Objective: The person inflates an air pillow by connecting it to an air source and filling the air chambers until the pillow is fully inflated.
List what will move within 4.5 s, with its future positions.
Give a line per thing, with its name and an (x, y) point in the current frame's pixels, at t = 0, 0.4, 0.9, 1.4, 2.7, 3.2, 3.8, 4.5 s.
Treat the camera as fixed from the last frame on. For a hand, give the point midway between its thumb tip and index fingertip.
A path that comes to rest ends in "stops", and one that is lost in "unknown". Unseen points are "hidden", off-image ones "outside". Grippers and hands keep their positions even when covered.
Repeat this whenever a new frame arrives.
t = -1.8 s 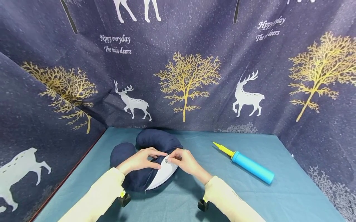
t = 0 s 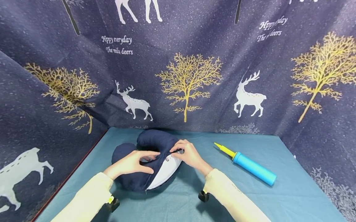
right hand: (170, 154) (168, 155) (167, 154) (168, 156) (170, 158) (172, 161) (177, 168) (179, 160)

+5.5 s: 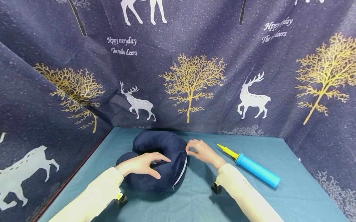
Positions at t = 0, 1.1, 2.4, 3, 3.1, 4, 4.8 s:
right hand: (185, 154) (188, 152) (177, 187) (176, 187) (176, 187) (182, 180) (186, 174)

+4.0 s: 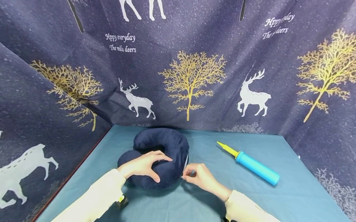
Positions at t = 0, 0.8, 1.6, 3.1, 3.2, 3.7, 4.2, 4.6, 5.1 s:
left hand: (165, 172) (165, 172) (165, 172) (162, 169) (161, 169) (167, 166) (170, 164) stops
right hand: (182, 178) (186, 172) (189, 165) (190, 162) (190, 162) (190, 162) (191, 163) (192, 162) (193, 159)

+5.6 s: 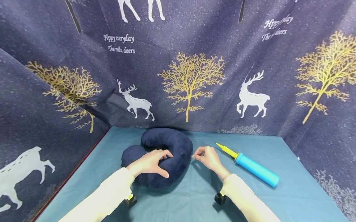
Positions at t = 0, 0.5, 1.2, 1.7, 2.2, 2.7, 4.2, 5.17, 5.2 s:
left hand: (169, 167) (169, 167) (169, 167) (169, 168) (169, 168) (168, 168) (157, 160) (141, 161) (141, 162)
right hand: (193, 157) (193, 155) (193, 150) (194, 146) (193, 142) (189, 139) (183, 145) unknown

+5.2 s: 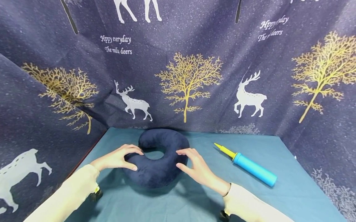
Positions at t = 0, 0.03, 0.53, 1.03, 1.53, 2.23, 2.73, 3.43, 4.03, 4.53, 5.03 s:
navy U-shaped neck pillow: (160, 158) (160, 159) (162, 159) (164, 159) (167, 159) (170, 160) (173, 160) (177, 163) (178, 164) (178, 163) (175, 159)
left hand: (139, 162) (139, 162) (144, 166) (147, 169) (154, 173) (165, 174) (172, 174) (182, 178) (182, 178) (170, 159) (162, 154)

